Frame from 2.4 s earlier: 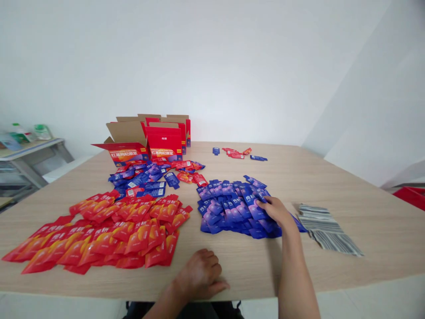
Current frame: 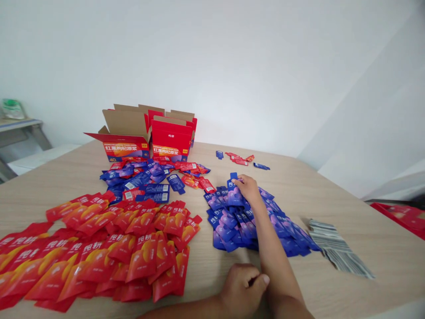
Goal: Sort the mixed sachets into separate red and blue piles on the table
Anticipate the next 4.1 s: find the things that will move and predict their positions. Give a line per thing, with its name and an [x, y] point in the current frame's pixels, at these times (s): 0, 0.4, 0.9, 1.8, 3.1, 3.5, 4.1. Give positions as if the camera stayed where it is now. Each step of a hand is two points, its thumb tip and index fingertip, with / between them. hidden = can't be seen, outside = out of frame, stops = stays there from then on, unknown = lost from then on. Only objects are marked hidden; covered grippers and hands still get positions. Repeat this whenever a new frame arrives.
blue sachet: [234, 191] [231, 199] [227, 200] hidden hidden hidden hidden
left hand: [269, 278]/[255, 292] [271, 278]/[256, 293] [266, 281]/[252, 292] [268, 281]/[254, 293] [268, 274]/[250, 287] [264, 272]/[249, 287] [265, 272]/[249, 287]
right hand: [234, 179]/[238, 183] [232, 190]/[232, 191] [233, 189]/[230, 188] [238, 245]/[243, 222] [270, 193]/[268, 188] unknown

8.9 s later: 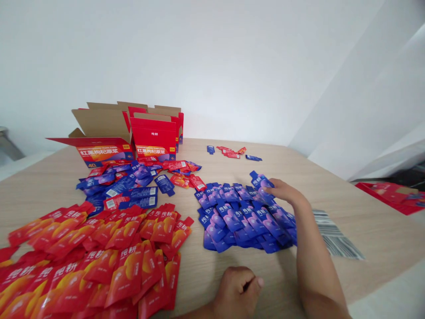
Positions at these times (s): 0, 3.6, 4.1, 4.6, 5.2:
blue sachet: hidden [145, 179] [182, 207] [278, 211] [271, 220]
right hand: [263, 189]/[264, 190] [153, 190]/[150, 188] [178, 225]/[189, 201] [276, 212]/[281, 210] [266, 221]/[276, 217]

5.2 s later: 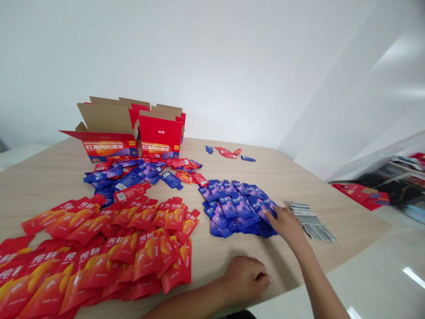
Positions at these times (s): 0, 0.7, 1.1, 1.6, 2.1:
blue sachet: [267, 211] [263, 209] [261, 191] [250, 191] [246, 189]
right hand: [263, 212]/[271, 209] [265, 211]/[266, 208] [267, 189]/[268, 192] [250, 193]/[252, 192] [244, 191]/[250, 190]

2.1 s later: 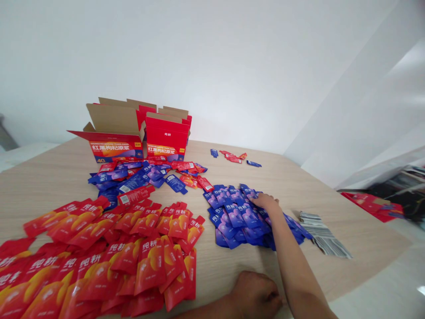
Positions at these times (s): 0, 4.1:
left hand: [281, 305]/[274, 304] [282, 296]/[279, 295]
right hand: [250, 198]/[256, 197] [201, 182]/[208, 174]

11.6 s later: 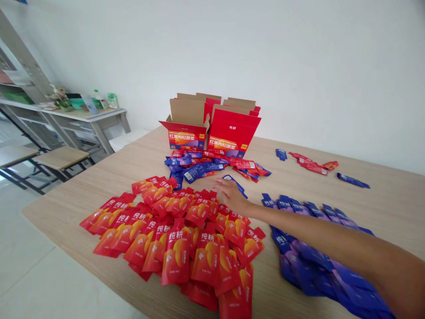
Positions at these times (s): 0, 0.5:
right hand: [220, 190]/[210, 187] [231, 185]/[232, 179]

